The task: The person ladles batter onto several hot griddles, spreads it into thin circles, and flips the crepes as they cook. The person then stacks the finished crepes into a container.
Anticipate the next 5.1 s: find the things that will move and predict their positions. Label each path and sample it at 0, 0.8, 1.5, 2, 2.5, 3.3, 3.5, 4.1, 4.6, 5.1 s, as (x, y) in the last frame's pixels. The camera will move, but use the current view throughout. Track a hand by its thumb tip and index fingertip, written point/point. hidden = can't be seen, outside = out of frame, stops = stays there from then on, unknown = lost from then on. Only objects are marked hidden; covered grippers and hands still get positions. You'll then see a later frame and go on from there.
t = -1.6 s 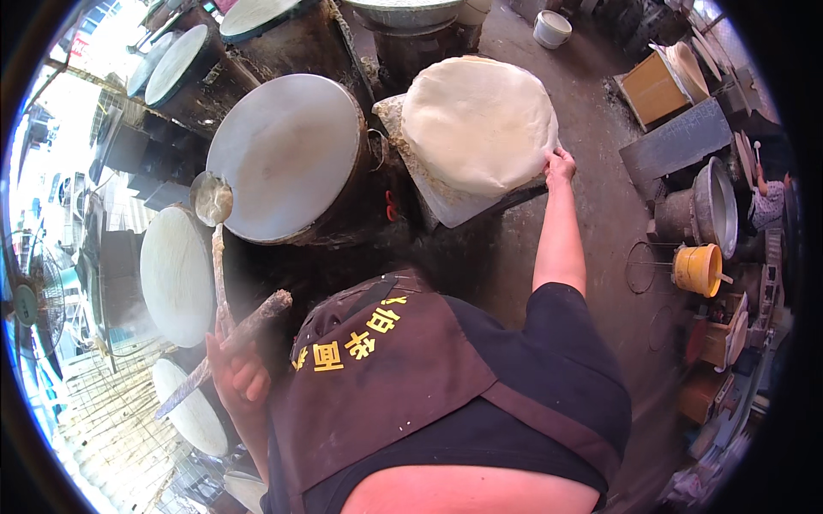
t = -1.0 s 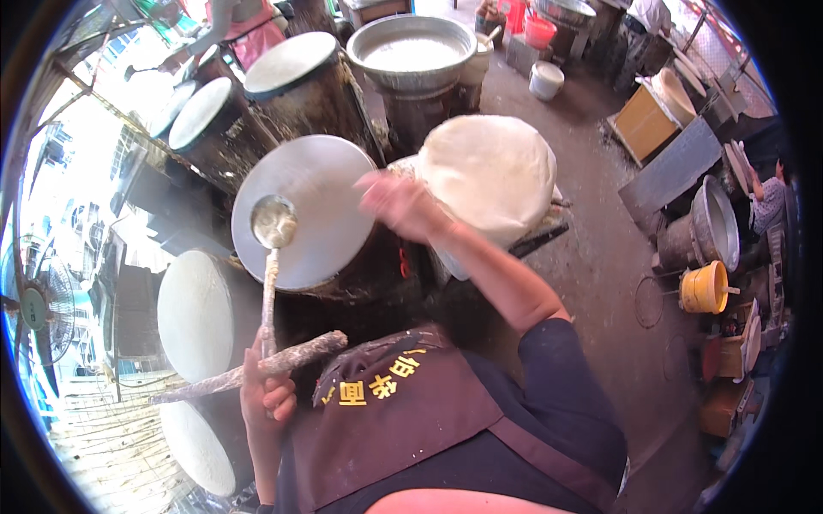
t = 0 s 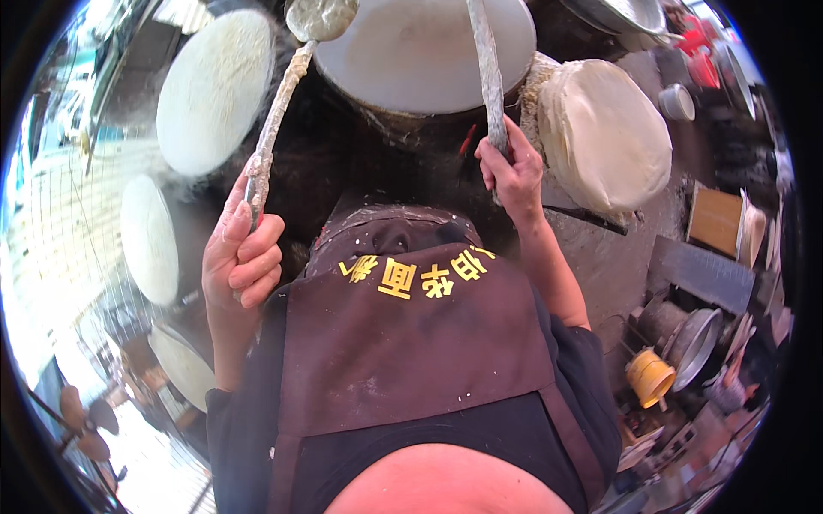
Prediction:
long-handled metal ladle: (282, 103) (263, 325) (264, 309) (287, 279) (306, 266) (301, 272) (279, 284) (275, 447) (390, 504) (444, 487)
batter-coated wooden spreading stick: (489, 77) (375, 170) (255, 365) (314, 343) (325, 331) (334, 341) (326, 361) (359, 476) (432, 490) (473, 475)
left hand: (235, 207)/(258, 166) (273, 363)/(274, 330) (271, 355)/(285, 322) (306, 330)/(309, 315) (322, 315)/(331, 307) (331, 325)/(334, 312) (327, 340)/(323, 315) (333, 457)/(313, 437) (421, 497)/(410, 489) (465, 482)/(467, 471)
right hand: (484, 147)/(487, 114) (416, 241)/(412, 212) (326, 330)/(294, 329) (401, 154)/(399, 163) (423, 131)/(415, 135) (401, 186)/(401, 187) (374, 227)/(372, 223) (346, 421)/(325, 445) (324, 447)/(312, 460) (300, 448)/(302, 462)

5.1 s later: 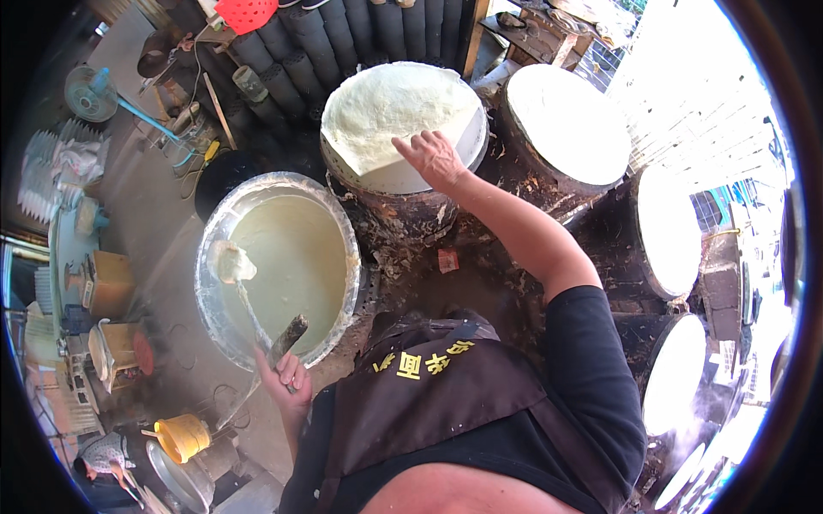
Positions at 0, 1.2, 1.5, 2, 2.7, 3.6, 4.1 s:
long-handled metal ladle: (249, 312) (294, 260) (320, 249) (339, 286) hidden (307, 335) (297, 317)
batter-coated wooden spreading stick: (264, 373) hidden hidden hidden hidden (290, 359) (279, 304)
large thin round crepe: (396, 116) (506, 477) outside outside outside outside hidden
left hand: (249, 347)/(275, 371) (281, 256)/(275, 273) (309, 247)/(301, 261) (333, 286)/(323, 300) (321, 280)/(312, 294) (291, 340)/(295, 360) (291, 358)/(292, 335)
right hand: (417, 156)/(397, 138) (517, 464)/(527, 458) outside outside outside (474, 437)/(488, 426) (325, 367)/(323, 343)

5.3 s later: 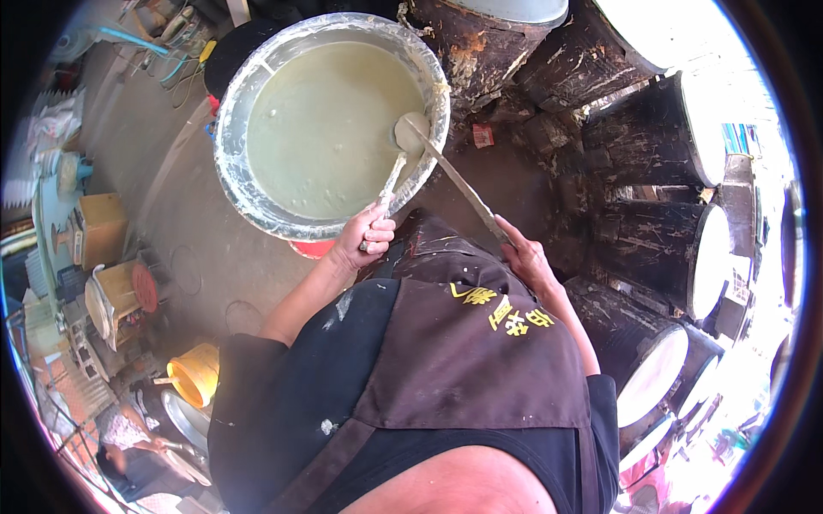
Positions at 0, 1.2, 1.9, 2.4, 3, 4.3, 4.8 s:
long-handled metal ladle: (393, 177) (358, 113) outside outside outside (284, 99) (323, 86)
batter-coated wooden spreading stick: (457, 180) (435, 84) (516, 0) outside outside outside outside
left hand: (382, 205)/(394, 195) (353, 163)/(357, 147) (465, 18)/(456, 4) outside outside (313, 152)/(309, 139) (357, 150)/(356, 130)
right hand: (506, 249)/(501, 218) (502, 150)/(487, 114) (574, 81)/(571, 48) (601, 60)/(598, 30) (564, 50)/(564, 28) outside outside

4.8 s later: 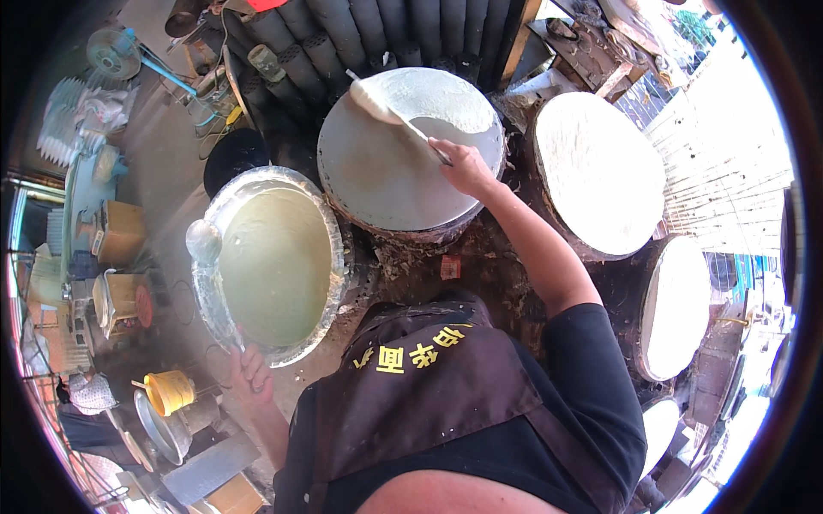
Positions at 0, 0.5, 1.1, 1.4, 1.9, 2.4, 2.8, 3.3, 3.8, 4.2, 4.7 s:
long-handled metal ladle: (221, 293) (221, 300) (232, 302) (238, 303) (245, 300) (255, 298) (255, 282) (222, 283) (226, 278) (234, 269) (243, 265)
batter-coated wooden spreading stick: (401, 118) (405, 115) (384, 108) (394, 92) (374, 126) (398, 161) (449, 130) (413, 207) (397, 222) (456, 150) (455, 99)
left hand: (231, 350)/(241, 327) (240, 358)/(244, 336) (252, 365)/(259, 342) (258, 367)/(266, 343) (266, 368)/(274, 343) (274, 369)/(282, 344) (260, 351)/(275, 328) (222, 345)/(238, 323) (224, 338)/(241, 316) (230, 335)/(251, 312) (238, 345)/(258, 318)
right hand: (442, 161)/(434, 140) (470, 151)/(450, 132) (449, 127)/(433, 119) (461, 115)/(446, 107) (454, 123)/(436, 122) (482, 139)/(469, 140) (499, 231)/(495, 197) (445, 284)/(445, 259) (449, 285)/(445, 265) (490, 218)/(482, 197) (493, 148)/(485, 134)

